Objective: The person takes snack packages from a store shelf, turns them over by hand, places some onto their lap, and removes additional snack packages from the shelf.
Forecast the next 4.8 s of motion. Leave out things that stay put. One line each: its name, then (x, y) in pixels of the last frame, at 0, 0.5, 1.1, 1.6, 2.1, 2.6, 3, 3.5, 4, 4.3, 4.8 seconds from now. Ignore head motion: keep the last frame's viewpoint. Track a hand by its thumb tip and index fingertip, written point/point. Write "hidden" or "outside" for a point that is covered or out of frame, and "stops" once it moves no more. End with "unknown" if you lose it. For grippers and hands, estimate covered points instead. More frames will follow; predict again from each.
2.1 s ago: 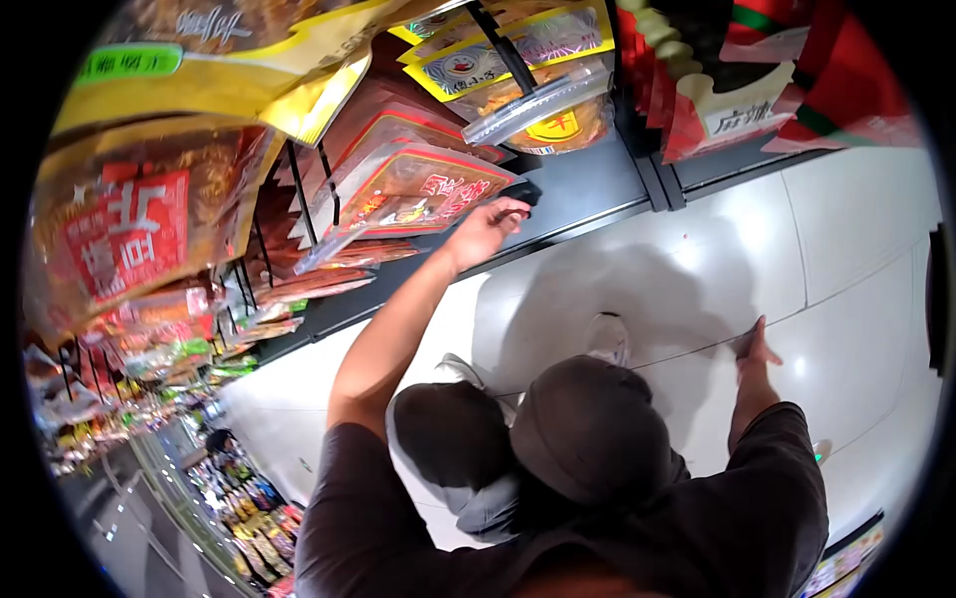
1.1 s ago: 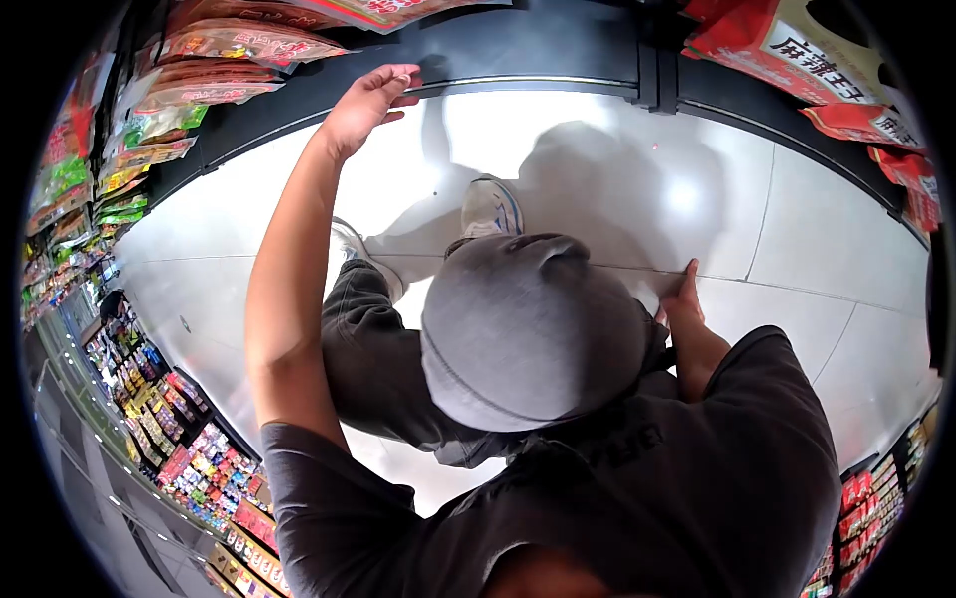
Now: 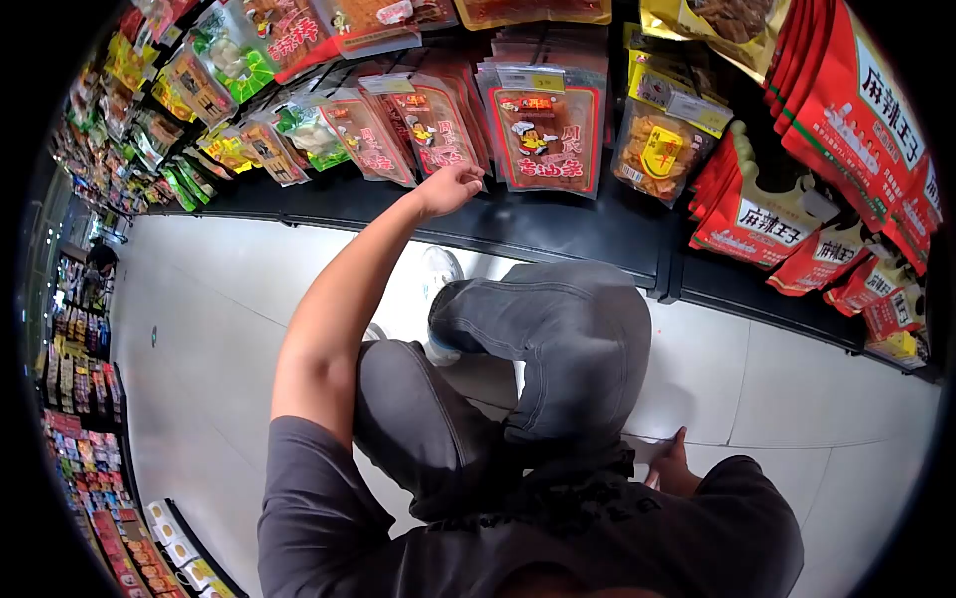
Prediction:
red-bordered snack packet with cartoon chef: (545, 138) (545, 138) (544, 134) (524, 189) (535, 203) (495, 197) (486, 194) (478, 185) (484, 192) (497, 190) (502, 191)
left hand: (481, 181)/(485, 175) (499, 136)/(490, 121) (519, 123)/(515, 116) (488, 144)/(502, 146) (496, 161)/(509, 166) (460, 137)/(471, 135) (452, 140)/(468, 149) (449, 139)/(468, 147) (461, 147)/(477, 150) (470, 147)/(485, 151) (476, 145)/(492, 150)
right hand: (683, 422)/(659, 434) (684, 426)/(657, 429) (692, 421)/(686, 435) (601, 172)/(595, 160) (543, 202)/(553, 180) (544, 145)/(530, 147) (526, 132)/(509, 148) (600, 156)/(575, 161) (624, 501)/(621, 509) (612, 456)/(605, 462) (626, 431)/(619, 438)

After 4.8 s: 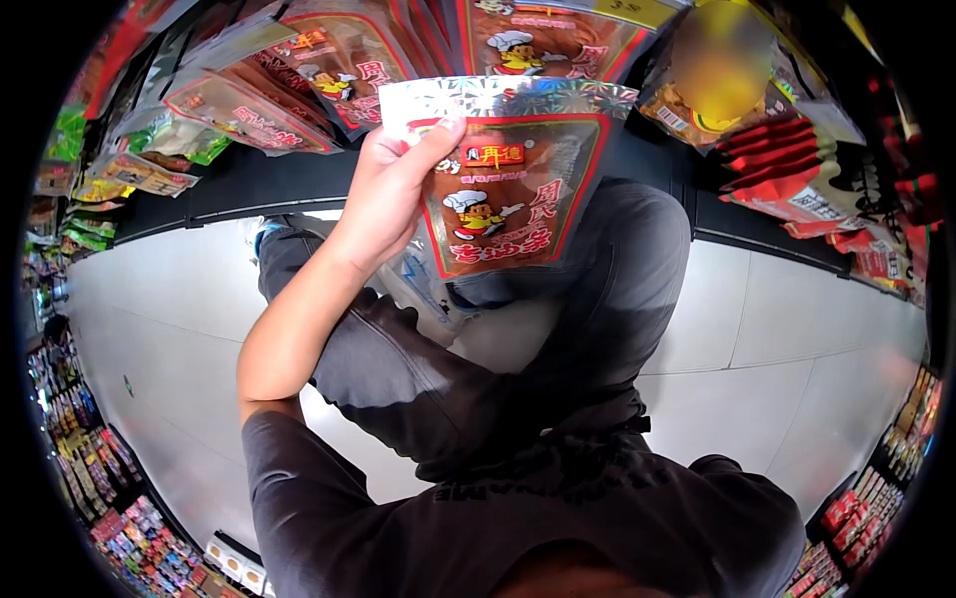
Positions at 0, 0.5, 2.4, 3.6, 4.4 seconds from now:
red-bordered snack packet with cartoon chef: (503, 187) (481, 176) (480, 209) (462, 218) (413, 196)
left hand: (444, 115)/(471, 111) (435, 103)/(460, 96) (428, 132)/(460, 123) (394, 124)/(443, 107) (298, 136)/(362, 110)
right hand: (637, 363)/(630, 369) (647, 366)/(639, 371) (713, 278)/(704, 267) unknown

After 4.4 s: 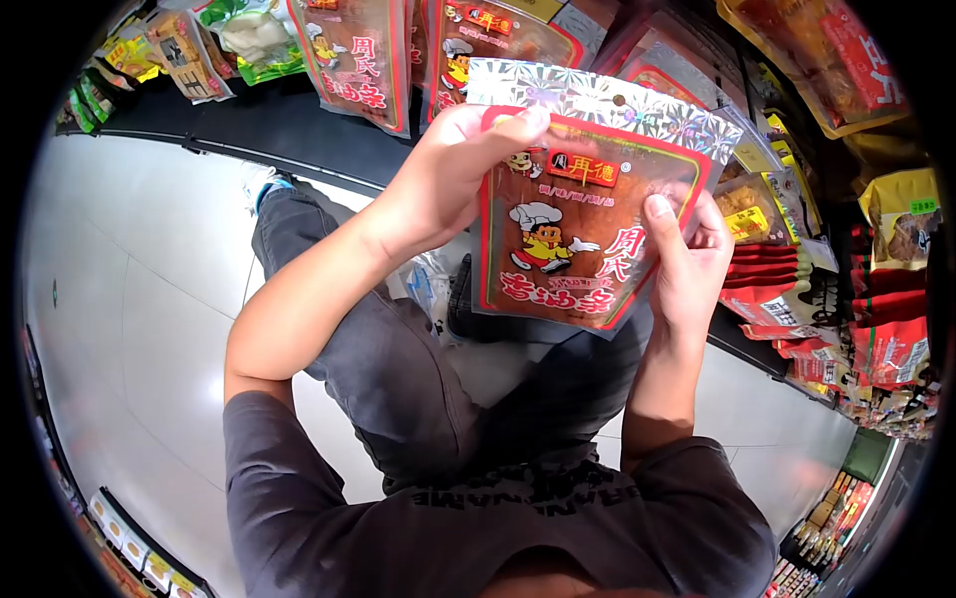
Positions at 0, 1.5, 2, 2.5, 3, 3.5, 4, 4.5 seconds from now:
left hand: (547, 113)/(578, 128) (548, 149)/(570, 128) (554, 156)/(568, 131) (546, 154)/(567, 132) (552, 156)/(570, 135) (553, 154)/(571, 133) (577, 181)/(578, 148) (578, 212)/(593, 161)
right hand: (647, 202)/(652, 184) (655, 209)/(658, 193) (651, 213)/(648, 198) (650, 214)/(647, 199) (648, 213)/(645, 199) (649, 216)/(647, 201) (641, 224)/(642, 217) (650, 223)/(643, 218)

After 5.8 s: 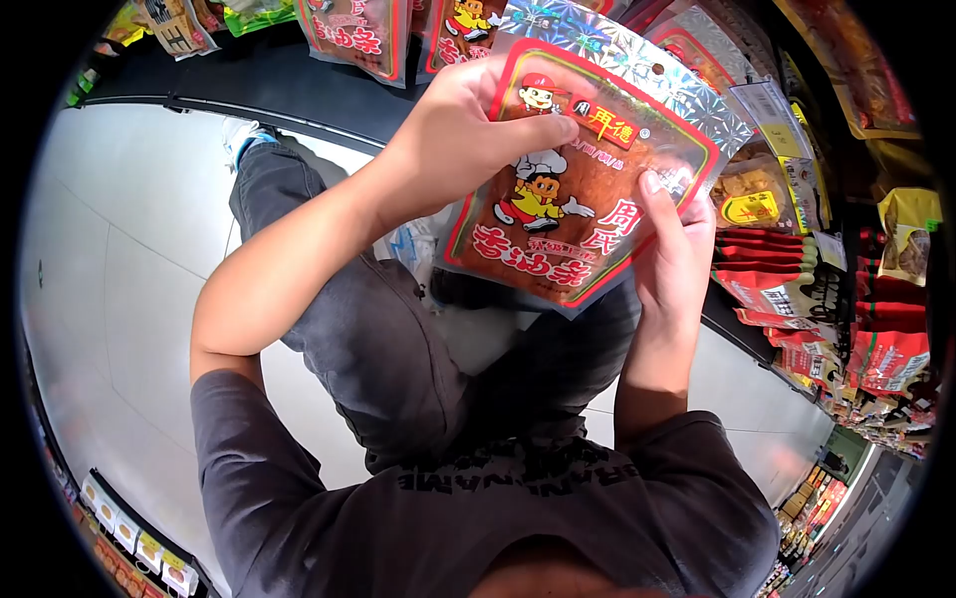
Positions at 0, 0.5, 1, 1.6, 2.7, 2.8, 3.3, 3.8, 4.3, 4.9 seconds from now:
red-bordered snack packet with cartoon chef: (575, 176) (577, 175) (578, 176) (571, 151) (574, 158) (573, 188) (566, 253) (572, 282) (683, 427) (714, 484)
left hand: (570, 128)/(586, 95) (572, 127)/(588, 97) (568, 126)/(587, 96) (544, 79)/(557, 52) (555, 93)/(564, 59) (557, 110)/(564, 82) (529, 229)/(538, 202) (531, 315)/(544, 260) (627, 537)/(668, 489) (706, 550)/(741, 501)
right hand: (648, 172)/(645, 152) (650, 173)/(647, 155) (653, 176)/(648, 159) (609, 205)/(589, 180) (604, 214)/(585, 195) (606, 231)/(588, 216) (595, 268)/(581, 256) (603, 352)/(594, 292) (688, 407)/(690, 378) (728, 451)/(747, 424)

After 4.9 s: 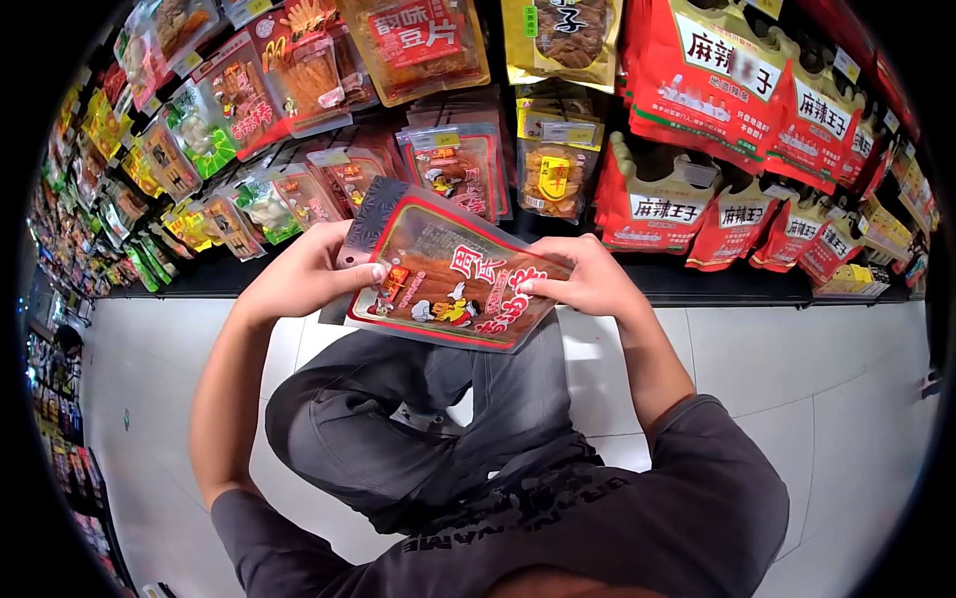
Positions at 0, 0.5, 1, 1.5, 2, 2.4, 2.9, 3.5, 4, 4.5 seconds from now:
red-bordered snack packet with cartoon chef: (448, 277) (440, 293) (453, 274) (432, 288) (436, 309) (446, 316) (455, 332) (425, 371) (407, 371) (407, 371)
red-bordered snack packet with cartoon chef: (456, 167) (456, 167) (456, 167) (456, 167) (456, 167) (458, 183) (445, 180) (460, 212) (447, 217) (431, 213)
left hand: (380, 269)/(395, 242) (363, 257)/(374, 228) (394, 238)/(411, 220) (381, 271)/(388, 261) (378, 288)/(389, 277) (390, 293)/(403, 284) (395, 312)/(409, 304) (369, 343)/(376, 339) (366, 322)/(377, 290) (398, 260)/(380, 231)
right hand: (529, 285)/(523, 256) (510, 282)/(497, 246) (512, 253)/(508, 221) (452, 234)/(451, 221) (443, 232)/(443, 219) (468, 174)/(498, 155) (460, 179)/(467, 174) (460, 178)/(468, 171) (453, 183)/(463, 171) (448, 216)/(449, 205)

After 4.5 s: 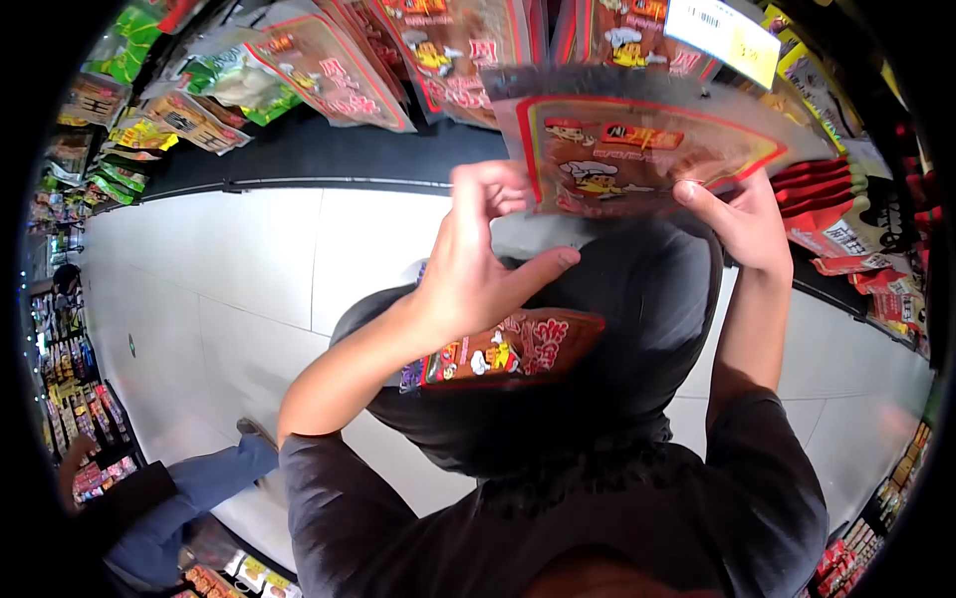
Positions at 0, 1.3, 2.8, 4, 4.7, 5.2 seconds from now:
red-bordered snack packet with cartoon chef: (635, 152) (507, 166) (492, 167) (496, 169) (486, 167) (483, 171)
left hand: (563, 249)/(529, 178) (471, 182)/(468, 150) (444, 165)/(407, 108) (449, 177)/(406, 108) (439, 172)/(398, 111) (430, 162)/(389, 109)
right hand: (682, 188)/(675, 153) (571, 102)/(539, 133) (557, 112)/(566, 68) (563, 122)/(559, 76) (555, 124)/(563, 69) (557, 116)/(559, 64)

